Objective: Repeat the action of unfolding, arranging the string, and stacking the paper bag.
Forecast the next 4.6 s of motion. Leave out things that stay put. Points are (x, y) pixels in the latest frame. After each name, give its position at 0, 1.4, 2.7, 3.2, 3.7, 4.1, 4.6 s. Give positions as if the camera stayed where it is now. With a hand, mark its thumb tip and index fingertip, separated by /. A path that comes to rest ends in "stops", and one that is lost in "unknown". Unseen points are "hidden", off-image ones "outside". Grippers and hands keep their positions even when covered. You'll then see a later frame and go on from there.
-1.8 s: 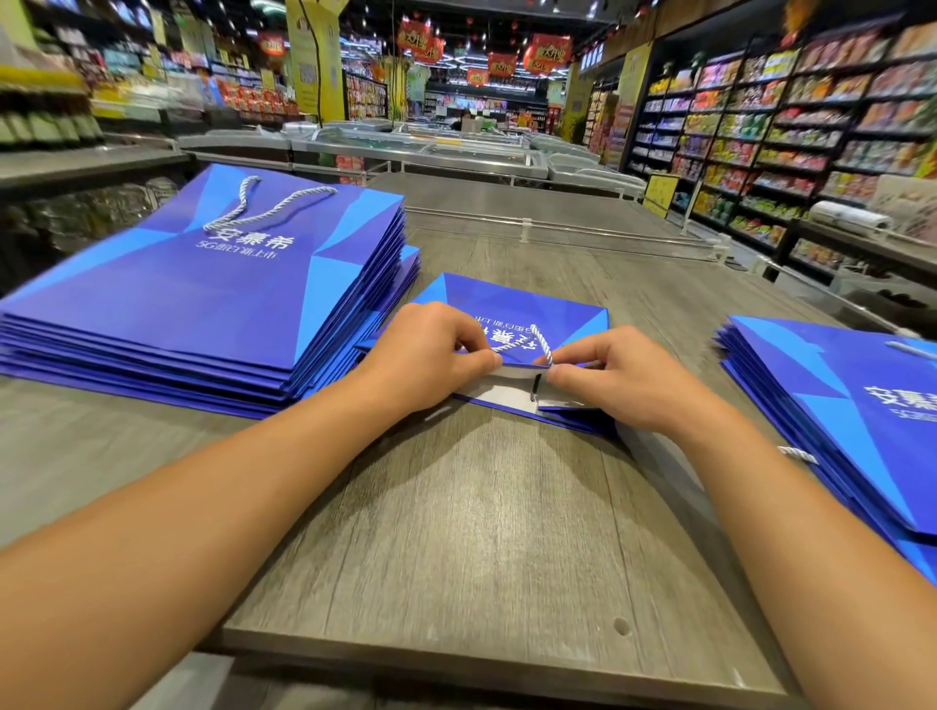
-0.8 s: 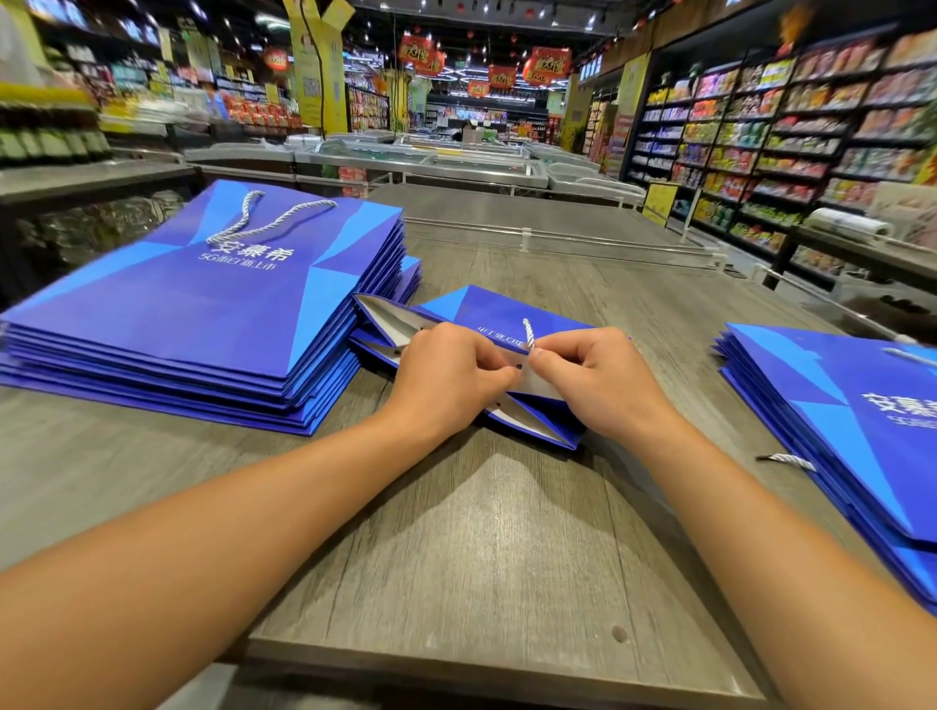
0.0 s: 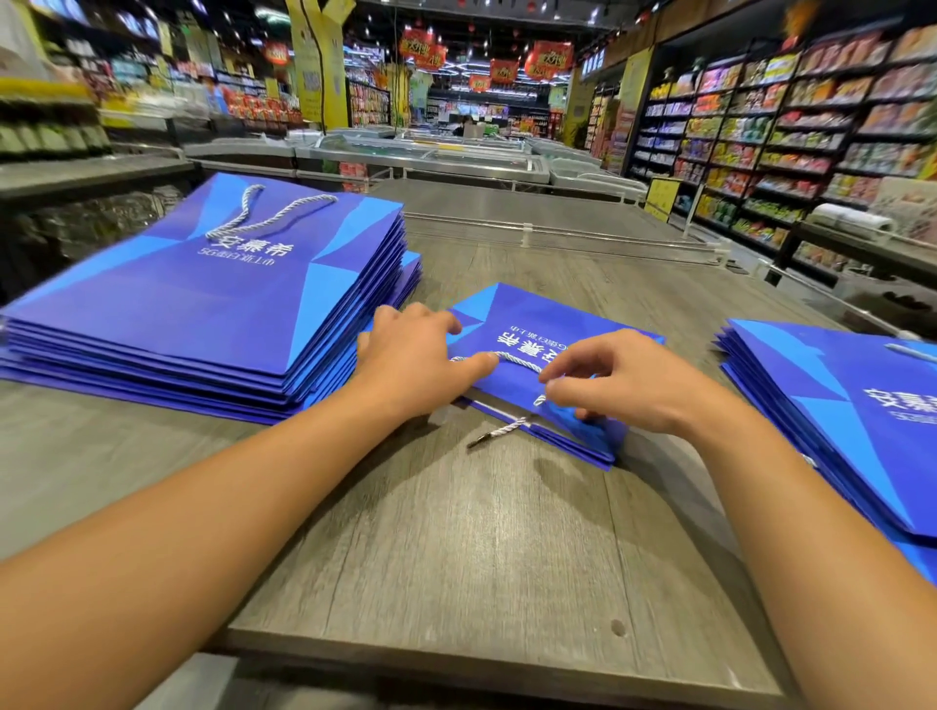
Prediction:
blue paper bag with rope handles: (527, 356) (590, 404) (554, 356) (558, 327) (615, 242) (567, 183) (542, 246)
left hand: (496, 357)/(460, 332) (515, 435)/(489, 351) (497, 384)/(462, 364) (485, 381)/(465, 346) (552, 395)/(529, 300) (519, 348)/(525, 287) (457, 285)/(480, 269)
right hand: (544, 391)/(540, 386) (593, 330)/(598, 324) (592, 357)/(610, 330) (642, 347)/(643, 329) (630, 292)/(637, 275) (549, 299)/(545, 243) (594, 324)/(606, 268)

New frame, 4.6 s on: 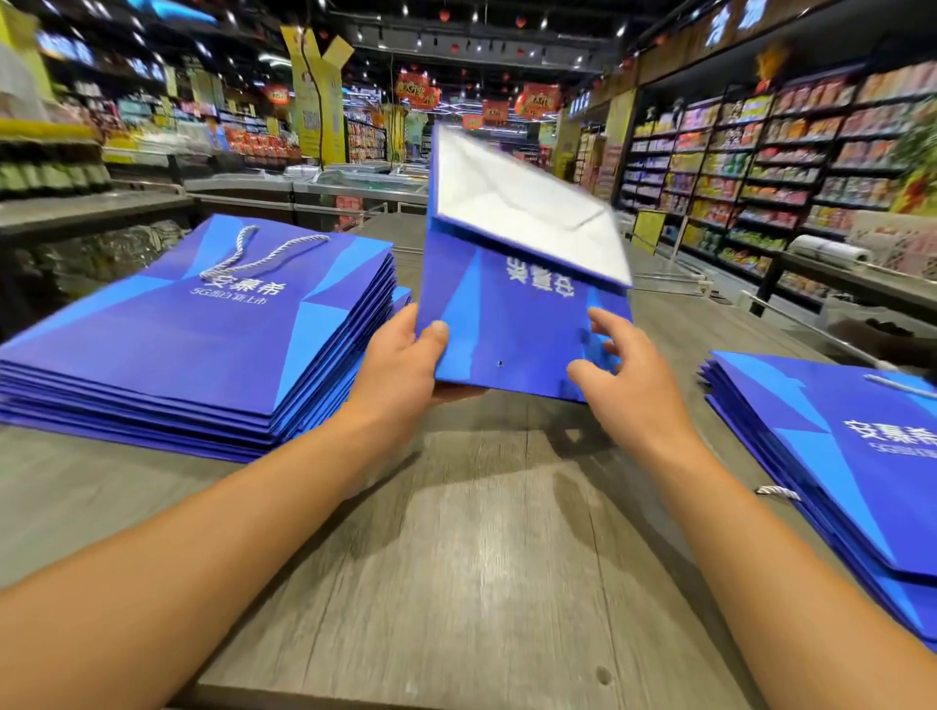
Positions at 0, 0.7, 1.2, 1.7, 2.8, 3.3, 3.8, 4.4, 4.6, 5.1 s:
blue paper bag with rope handles: (524, 285) (499, 372) (484, 367) (486, 368) (497, 372) (482, 374) (484, 370) (511, 379) stops
left hand: (442, 324)/(465, 308) (489, 425)/(477, 386) (471, 414)/(458, 391) (459, 393)/(473, 394) (486, 408)/(471, 421) (463, 338)/(474, 348) (465, 381)/(451, 383) (494, 423)/(487, 416) (493, 413)/(484, 415) (493, 407)/(482, 416)
right hand: (578, 360)/(588, 305) (566, 409)/(571, 405) (524, 381)/(532, 398) (531, 382)/(529, 388) (573, 357)/(564, 370) (513, 382)/(510, 387) (529, 381)/(520, 383) (515, 398)/(509, 403) stops

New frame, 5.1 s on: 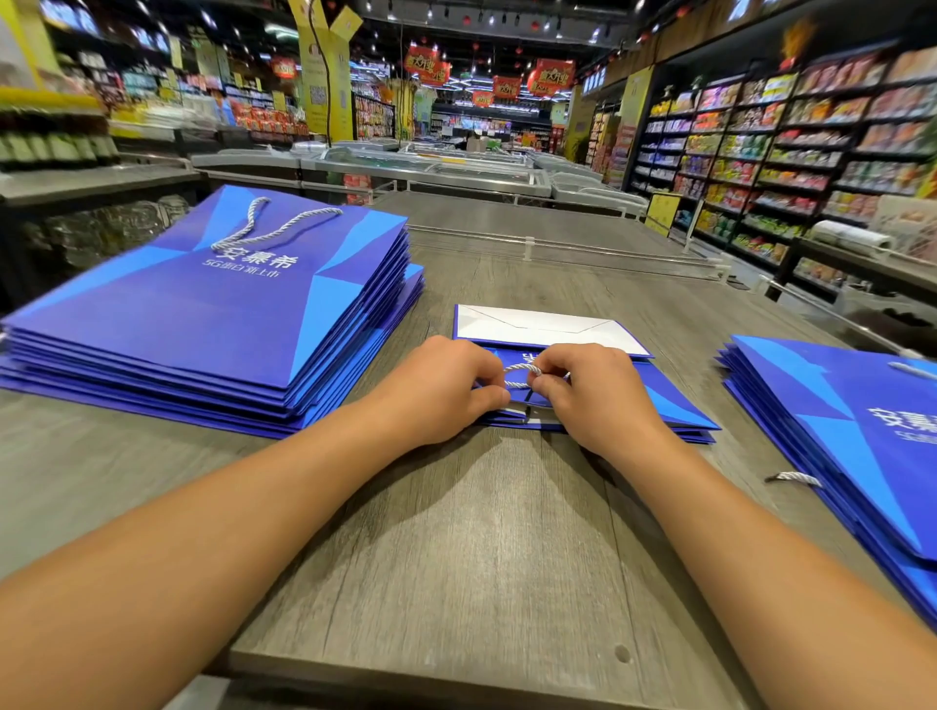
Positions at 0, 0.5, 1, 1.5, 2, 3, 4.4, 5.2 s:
blue paper bag with rope handles: (530, 359) (533, 358) (535, 357) (539, 355) (544, 350) (548, 357) (570, 404) (569, 416)
left hand: (509, 386)/(498, 396) (509, 399)/(502, 398) (506, 378)/(493, 388) (492, 363)/(493, 367) (488, 367)/(498, 365) (503, 356)/(487, 372) (527, 418)/(491, 382) (521, 448)/(490, 375)
right hand: (531, 375)/(527, 381) (532, 380)/(528, 386) (536, 374)/(521, 387) (527, 388)/(495, 373) (529, 374)/(507, 351) (528, 372)/(525, 358) (590, 301)/(599, 270) (584, 362)/(580, 371)

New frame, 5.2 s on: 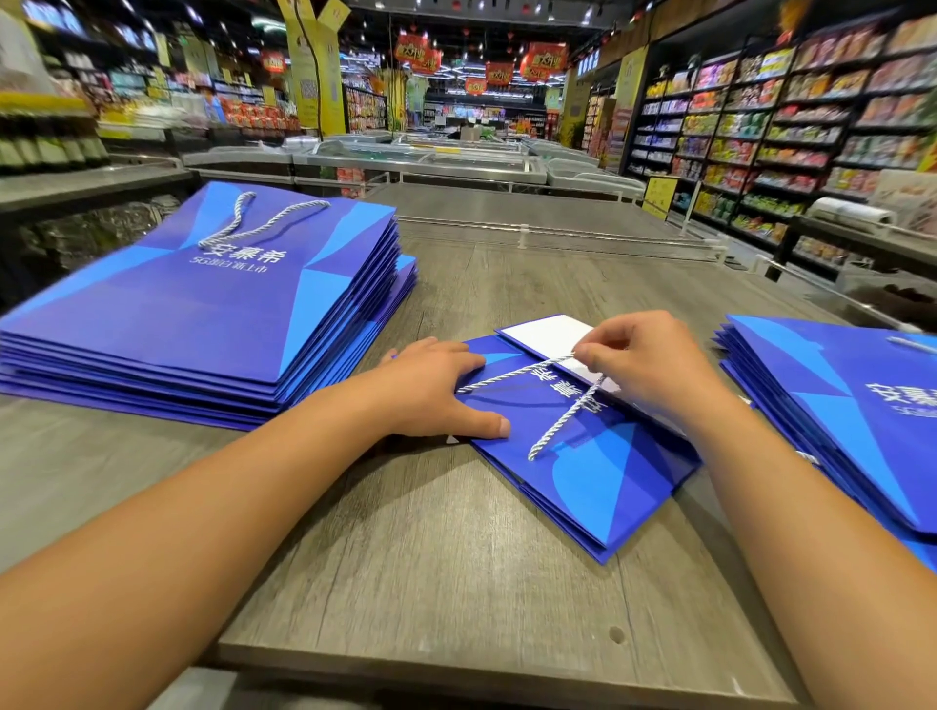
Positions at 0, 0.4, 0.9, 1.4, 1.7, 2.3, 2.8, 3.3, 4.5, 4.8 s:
blue paper bag with rope handles: (564, 403) (571, 402) (552, 379) (530, 356) (521, 350) (538, 350) (546, 361) (547, 372) (559, 371) (585, 368)
left hand: (515, 435)/(484, 364) (519, 430)/(504, 371) (506, 395)/(472, 363) (492, 403)/(460, 356) (503, 392)/(471, 361) (529, 439)/(505, 398) (524, 465)/(506, 392) (522, 465)/(505, 392) (422, 415)/(426, 365) (419, 393)/(425, 378)
right hand: (578, 348)/(573, 356) (583, 319)/(577, 326) (600, 328)/(596, 340) (584, 373)/(612, 355) (575, 374)/(591, 348) (540, 404)/(536, 385) (554, 472)/(554, 406) (602, 481)/(620, 423) (690, 438)/(708, 378) (719, 429)/(737, 374)

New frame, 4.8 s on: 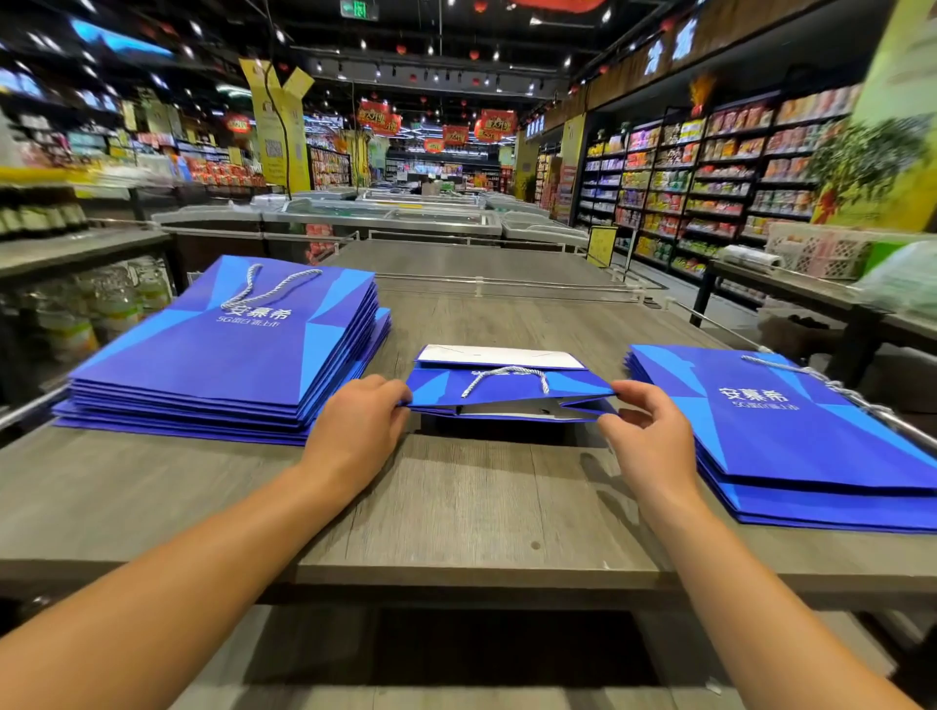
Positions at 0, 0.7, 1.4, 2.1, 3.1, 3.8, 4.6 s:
blue paper bag with rope handles: (505, 376) (515, 318) (510, 322) (309, 284) (236, 318) (245, 317) (245, 317)
blue paper bag with rope handles: (758, 404) (758, 404) (758, 404) (758, 404) (758, 404) (758, 404) (603, 381)
left hand: (402, 407)/(405, 397) (377, 152)/(390, 169) (405, 354)/(401, 306) (224, 292)/(198, 247) (211, 333)/(195, 306) (528, 396)/(505, 356) (559, 357)/(561, 376)
right hand: (604, 417)/(611, 380) (600, 336)/(599, 312) (581, 407)/(582, 388) (386, 328)/(412, 302) (299, 354)/(324, 326) (637, 415)/(671, 383) (658, 434)/(641, 414)

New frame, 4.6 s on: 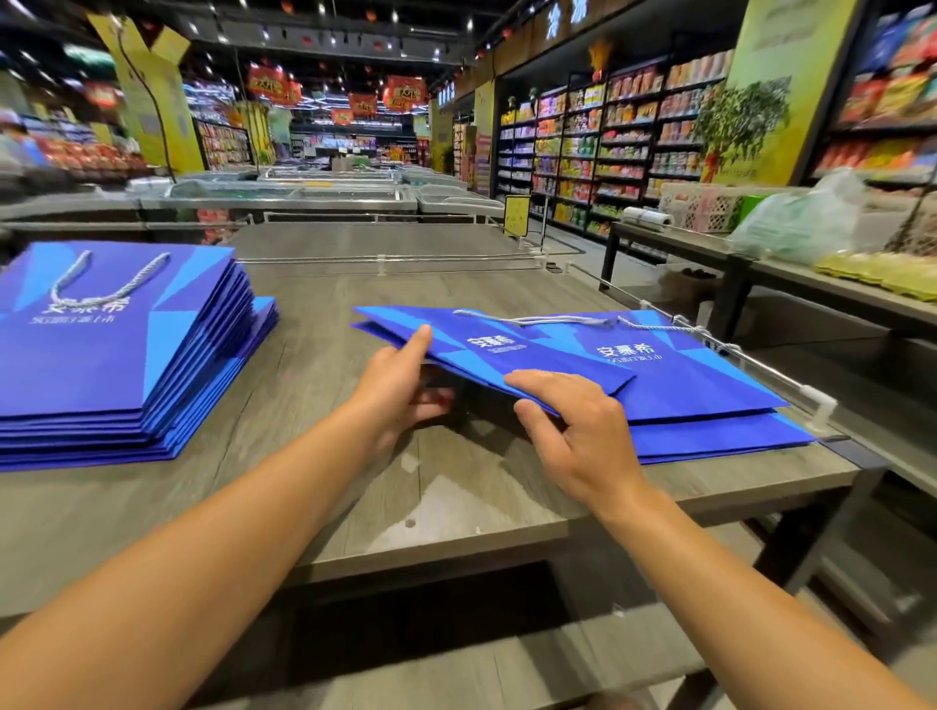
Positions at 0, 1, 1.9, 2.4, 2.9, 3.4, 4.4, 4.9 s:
blue paper bag with rope handles: (498, 348) (387, 354) (392, 373) (382, 381) (385, 386) (386, 385) (385, 386) (391, 378)
left hand: (432, 331)/(440, 350) (333, 374)/(329, 367) (309, 422)/(323, 417) (302, 366)/(296, 371) (318, 367)/(315, 362) (277, 345)/(281, 353) (299, 357)/(305, 337) (359, 426)/(370, 409)
right hand: (520, 396)/(509, 378) (474, 411)/(467, 390) (463, 391)/(455, 375) (353, 371)/(358, 381) (351, 364)/(352, 374) (363, 379)/(370, 381) (337, 367)/(340, 377) (375, 350)/(373, 352)

